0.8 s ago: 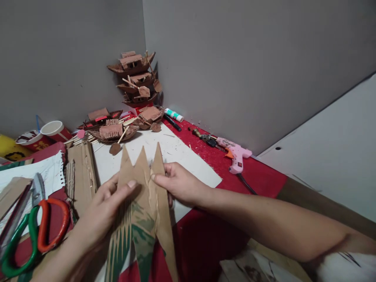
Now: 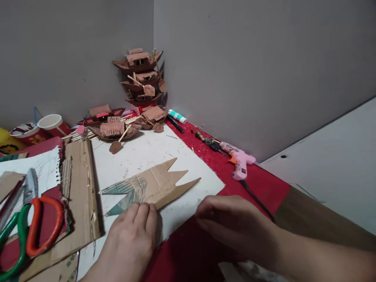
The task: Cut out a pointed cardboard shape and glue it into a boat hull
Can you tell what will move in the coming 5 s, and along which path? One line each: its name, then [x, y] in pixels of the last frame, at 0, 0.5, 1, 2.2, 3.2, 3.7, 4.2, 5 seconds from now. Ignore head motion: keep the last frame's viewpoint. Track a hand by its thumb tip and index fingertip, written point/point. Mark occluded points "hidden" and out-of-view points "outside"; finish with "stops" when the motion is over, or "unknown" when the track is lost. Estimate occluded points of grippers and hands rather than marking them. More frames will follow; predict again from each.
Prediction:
pointed cardboard hull cutout: [150, 188] [154, 192] [154, 192] [153, 190] [153, 185] [152, 185] [151, 186] [156, 194]
left hand: [139, 225]/[154, 214] [154, 222]/[161, 211] [156, 221]/[164, 209] [150, 213]/[158, 207] [151, 208]/[157, 206] [154, 197]/[150, 206] [145, 199]/[144, 208] [142, 196]/[141, 194]
right hand: [194, 219]/[195, 222] [173, 206]/[175, 209] [167, 207]/[170, 210] [168, 205]/[171, 210] [165, 203]/[166, 206] [165, 196]/[166, 198] [162, 196]/[165, 201] [176, 207]/[179, 209]

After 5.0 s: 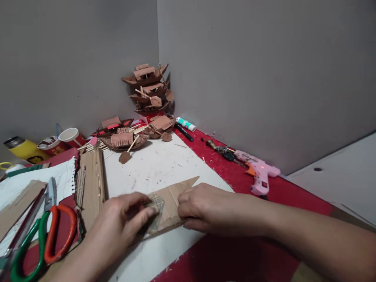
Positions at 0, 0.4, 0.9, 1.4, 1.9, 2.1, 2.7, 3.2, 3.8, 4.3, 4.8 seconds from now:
pointed cardboard hull cutout: [164, 208] [166, 216] [175, 220] [175, 240] [176, 242] [177, 242] [178, 246] [179, 243] [181, 241] [174, 232] [174, 236]
left hand: [150, 210]/[149, 207] [147, 213]/[149, 205] [153, 220]/[151, 213] [161, 222]/[153, 227] [164, 222]/[155, 232] [165, 222]/[155, 231] [167, 221]/[165, 232] [165, 227]/[154, 235] [154, 226]/[156, 237] [155, 217]/[151, 230] [157, 218]/[152, 227]
right hand: [186, 225]/[190, 227] [186, 214]/[181, 206] [186, 211]/[180, 192] [183, 220]/[177, 211] [178, 220]/[177, 212] [178, 221]/[176, 212] [173, 219]/[174, 217] [176, 222]/[176, 218] [180, 223]/[179, 220] [180, 211]/[184, 212] [176, 213]/[179, 214]

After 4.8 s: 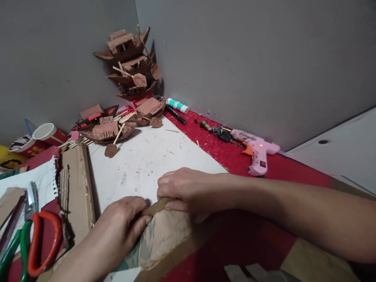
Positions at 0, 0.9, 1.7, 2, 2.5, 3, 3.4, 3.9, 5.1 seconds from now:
pointed cardboard hull cutout: [166, 230] [164, 236] [166, 244] [167, 236] [170, 236] [169, 247] [173, 239] [163, 220] [130, 232]
left hand: [147, 214]/[143, 224] [143, 223]/[147, 234] [137, 239]/[148, 243] [140, 224]/[148, 226] [151, 217]/[154, 224] [151, 223]/[153, 238] [148, 233]/[154, 241] [131, 211]/[137, 220] [117, 204]/[133, 191]
right hand: [168, 206]/[171, 206] [173, 205]/[179, 212] [178, 223]/[180, 228] [175, 211]/[178, 216] [166, 213]/[170, 213] [169, 217]/[172, 222] [180, 211]/[185, 219] [180, 194]/[181, 203] [150, 229]/[162, 231]

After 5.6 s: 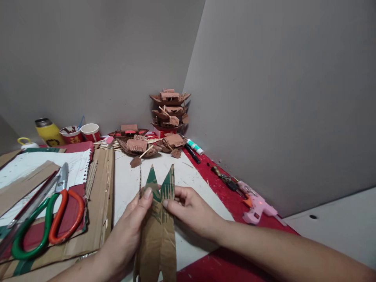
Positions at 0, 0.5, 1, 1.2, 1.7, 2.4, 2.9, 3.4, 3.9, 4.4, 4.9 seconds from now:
pointed cardboard hull cutout: [157, 233] [159, 241] [148, 236] [147, 231] [149, 201] [153, 200] [158, 184] [154, 188] [150, 193] [153, 198] [153, 196]
left hand: [154, 190]/[165, 185] [168, 198]/[165, 186] [141, 182]/[169, 210] [145, 185]/[168, 217] [140, 182]/[164, 195] [143, 188]/[164, 208] [144, 186]/[166, 195] [154, 195]/[133, 162] [163, 223]/[167, 195] [175, 240]/[176, 240] [173, 236]/[165, 248]
right hand: [160, 206]/[159, 207] [155, 210]/[156, 213] [158, 166]/[145, 167] [153, 161]/[140, 170] [150, 135]/[147, 151] [159, 132]/[152, 149] [165, 128]/[161, 143] unknown

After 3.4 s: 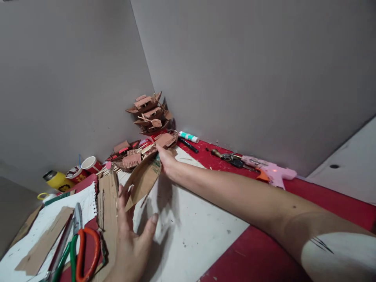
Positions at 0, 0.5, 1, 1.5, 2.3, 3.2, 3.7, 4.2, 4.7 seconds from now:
pointed cardboard hull cutout: [152, 203] [148, 211] [151, 215] [150, 213] [163, 200] [143, 242] [143, 242] [149, 240] [152, 238]
left hand: [151, 212]/[123, 187] [160, 240]/[149, 214] [177, 253]/[179, 253] [173, 250]/[171, 264] [120, 233]/[122, 219] [115, 198]/[126, 191] [117, 198]/[129, 192] unknown

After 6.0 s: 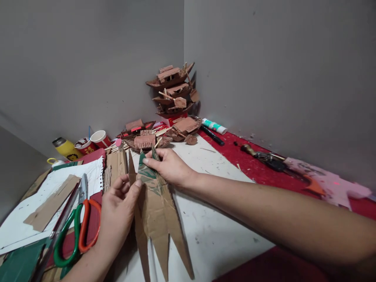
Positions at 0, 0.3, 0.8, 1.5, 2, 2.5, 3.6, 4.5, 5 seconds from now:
pointed cardboard hull cutout: [157, 208] [153, 214] [158, 219] [158, 217] [154, 210] [152, 210] [156, 221] [153, 230] [158, 229]
left hand: [143, 181]/[137, 177] [143, 182]/[138, 178] [148, 187]/[146, 183] [148, 186]/[147, 182] [140, 181]/[135, 179] [140, 179]/[135, 175] [122, 173]/[132, 172] [136, 176]/[144, 175] [135, 179]/[141, 175]
right hand: [143, 161]/[144, 162] [143, 179]/[143, 177] [145, 185]/[145, 181] [146, 185]/[144, 183] [145, 177]/[143, 177] [142, 177]/[141, 177] [141, 176]/[147, 182] [141, 181]/[141, 187] [141, 179]/[147, 186]

